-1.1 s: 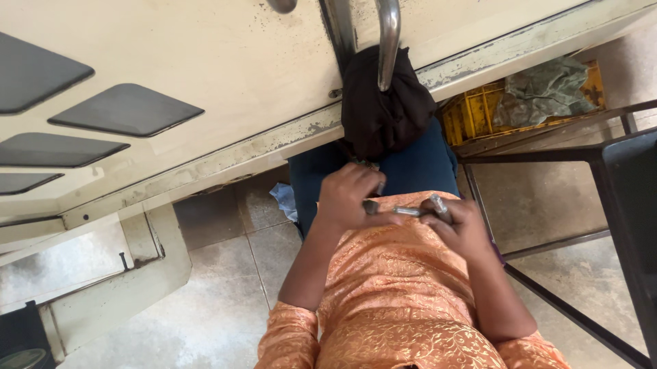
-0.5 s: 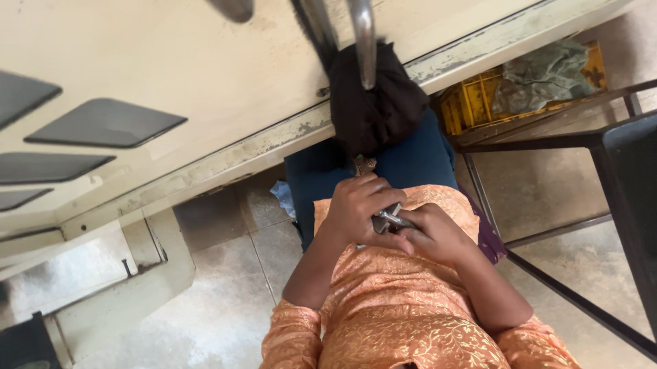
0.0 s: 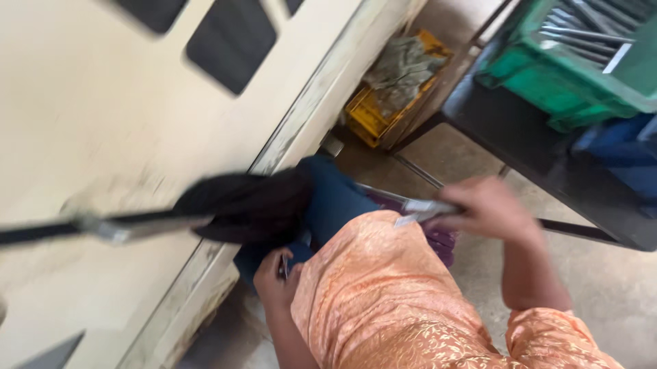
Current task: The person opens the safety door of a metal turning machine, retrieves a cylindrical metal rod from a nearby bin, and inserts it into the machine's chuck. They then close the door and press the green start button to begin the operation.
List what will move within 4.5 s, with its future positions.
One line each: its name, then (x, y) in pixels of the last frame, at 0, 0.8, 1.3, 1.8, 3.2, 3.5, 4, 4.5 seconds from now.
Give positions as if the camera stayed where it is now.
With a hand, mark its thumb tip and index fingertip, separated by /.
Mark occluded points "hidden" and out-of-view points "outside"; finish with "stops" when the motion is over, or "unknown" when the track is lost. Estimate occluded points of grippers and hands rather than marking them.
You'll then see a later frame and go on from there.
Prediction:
short steel rods: (429, 210) outside hidden hidden hidden hidden hidden hidden
flat slotted metal gauge: (283, 268) (467, 96) (522, 60) hidden (489, 116) stops
left hand: (305, 262)/(290, 256) (403, 176)/(389, 163) (458, 150)/(458, 131) (481, 129)/(489, 100) (165, 282)/(153, 276) outside outside outside
right hand: (437, 226)/(442, 206) (518, 120)/(519, 106) (485, 169)/(477, 149) (490, 157)/(486, 126) (208, 202)/(194, 189) (216, 200)/(201, 183) (216, 215)/(200, 210) (205, 213)/(189, 207)

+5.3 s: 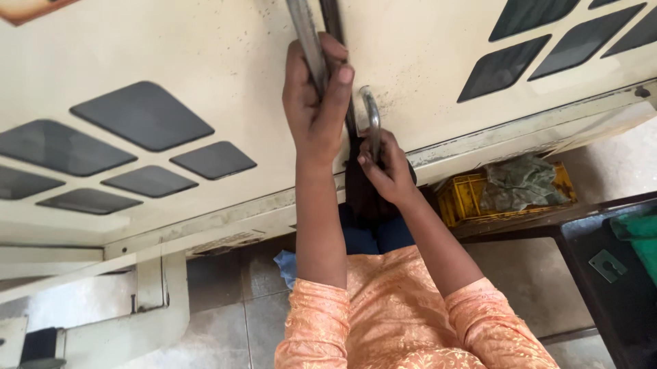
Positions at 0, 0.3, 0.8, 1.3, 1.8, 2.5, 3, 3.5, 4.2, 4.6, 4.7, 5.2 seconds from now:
left hand: (344, 71)/(338, 58) (342, 66)/(333, 53) (338, 82)/(322, 60) (340, 82)/(319, 59) (346, 86)/(325, 60) (349, 83)/(328, 55) (363, 76)/(345, 48) (367, 77)/(352, 47) (366, 77)/(350, 46) (368, 75)/(353, 45) (367, 74)/(352, 44) (363, 77)/(348, 49)
right hand: (363, 159)/(365, 134) (363, 156)/(364, 130) (363, 160)/(363, 132) (363, 161)/(361, 133) (367, 160)/(365, 133) (367, 159)/(366, 131) (371, 159)/(374, 129) stops

